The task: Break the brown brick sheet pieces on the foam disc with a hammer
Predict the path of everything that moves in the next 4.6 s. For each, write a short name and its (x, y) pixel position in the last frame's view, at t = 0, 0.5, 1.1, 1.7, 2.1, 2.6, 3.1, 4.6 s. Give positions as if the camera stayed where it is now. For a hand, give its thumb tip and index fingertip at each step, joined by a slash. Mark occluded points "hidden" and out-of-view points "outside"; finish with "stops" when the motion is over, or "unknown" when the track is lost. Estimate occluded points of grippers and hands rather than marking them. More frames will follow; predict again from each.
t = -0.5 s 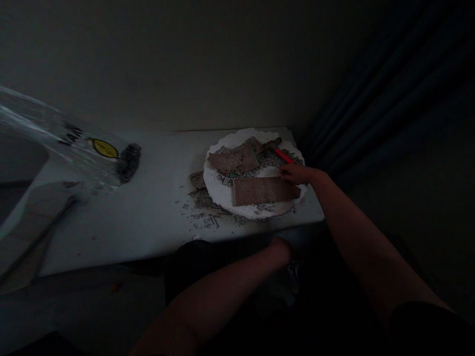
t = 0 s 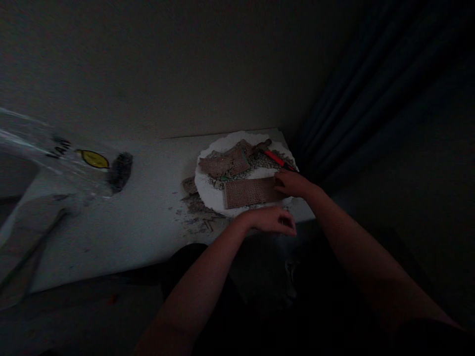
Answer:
left hand: (296, 237)/(294, 235) (261, 181)/(260, 181) (259, 180)/(259, 181) (260, 181)/(259, 183) (261, 181)/(259, 183) (261, 181)/(259, 183) (261, 181)/(259, 183) (261, 179)/(260, 178)
right hand: (276, 187)/(275, 184) (275, 189)/(273, 184) (272, 191)/(268, 185) (267, 198)/(260, 191) (266, 198)/(260, 191) (267, 198)/(260, 192) (266, 198)/(260, 191) (264, 211)/(260, 192)

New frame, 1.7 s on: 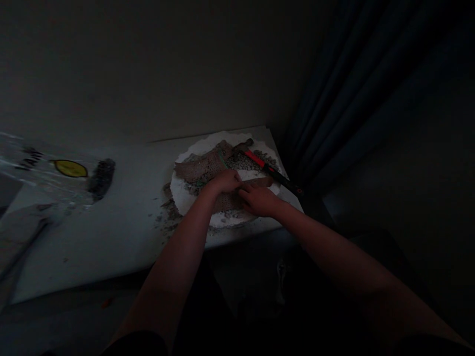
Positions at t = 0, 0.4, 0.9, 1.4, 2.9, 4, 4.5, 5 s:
left hand: (240, 185)/(240, 186) (241, 184)/(240, 186) (240, 184)/(240, 186) (240, 185)/(240, 187) (240, 182)/(241, 181) (240, 182)/(240, 182) (240, 181)/(242, 180) (175, 205)/(175, 211)
right hand: (244, 204)/(238, 196) (244, 203)/(239, 196) (244, 204)/(238, 196) (244, 203)/(239, 196) (242, 218)/(239, 196) stops

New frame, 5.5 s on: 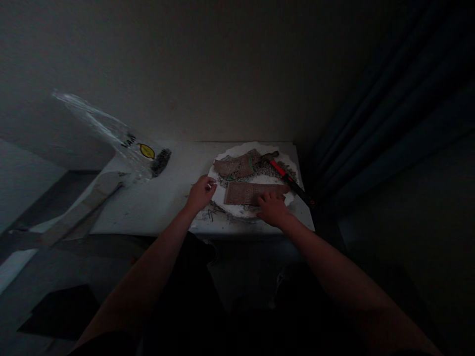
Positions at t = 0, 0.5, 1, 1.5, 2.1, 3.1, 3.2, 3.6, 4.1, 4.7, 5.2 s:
left hand: (216, 185)/(216, 183) (263, 186)/(261, 186) (262, 186)/(260, 187) (261, 188)/(258, 189) (263, 186)/(262, 187) stops

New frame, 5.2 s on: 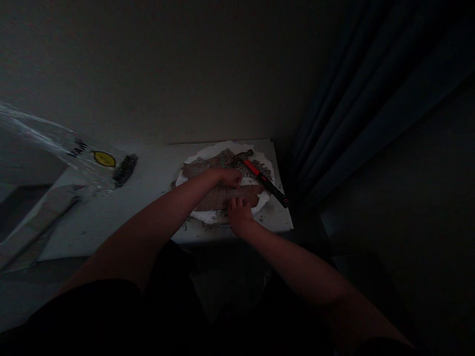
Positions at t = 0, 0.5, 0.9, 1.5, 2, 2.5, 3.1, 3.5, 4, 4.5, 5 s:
left hand: (235, 188)/(235, 187) (237, 198)/(234, 190) (240, 198)/(236, 189) (241, 203)/(237, 192) stops
right hand: (231, 213)/(230, 205) (239, 188)/(239, 189) stops

